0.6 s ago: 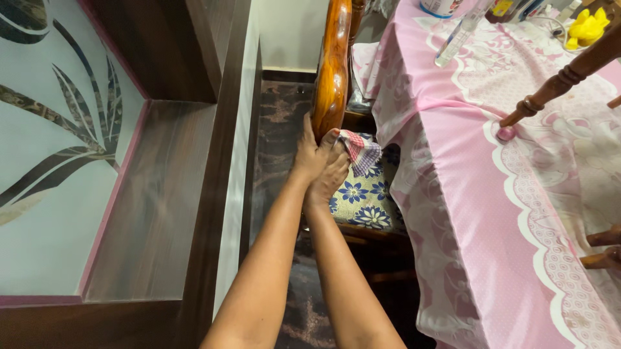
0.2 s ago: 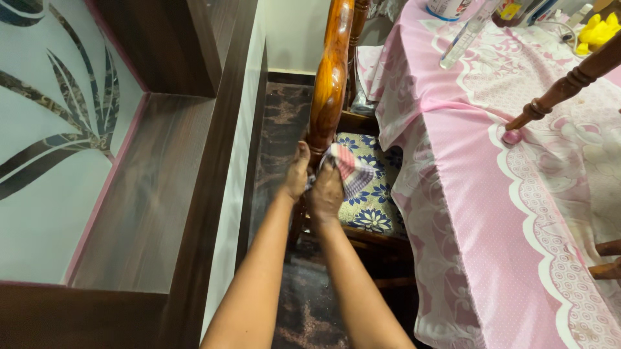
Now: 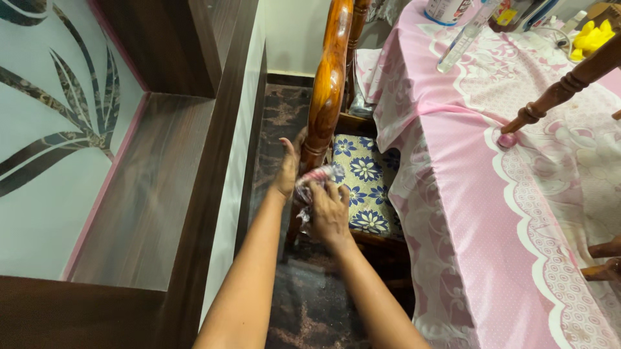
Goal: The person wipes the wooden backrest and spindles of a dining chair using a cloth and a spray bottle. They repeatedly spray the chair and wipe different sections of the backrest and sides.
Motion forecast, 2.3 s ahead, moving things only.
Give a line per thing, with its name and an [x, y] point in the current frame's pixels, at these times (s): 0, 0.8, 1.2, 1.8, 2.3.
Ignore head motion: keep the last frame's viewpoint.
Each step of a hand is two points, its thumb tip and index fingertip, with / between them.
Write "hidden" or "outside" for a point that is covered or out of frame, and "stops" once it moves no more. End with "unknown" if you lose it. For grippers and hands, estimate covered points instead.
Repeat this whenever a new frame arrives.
red and purple checkered cloth: [317, 180] [307, 178] [308, 191] [334, 176] [315, 186]
left hand: [281, 140]/[313, 124] [305, 183]/[299, 166] [309, 185]/[295, 182] [293, 168]/[286, 153] [304, 175]/[298, 164]
right hand: [306, 212]/[312, 181] [308, 191]/[300, 183] [305, 212]/[305, 193] [344, 173]/[326, 177] [313, 185]/[312, 182]

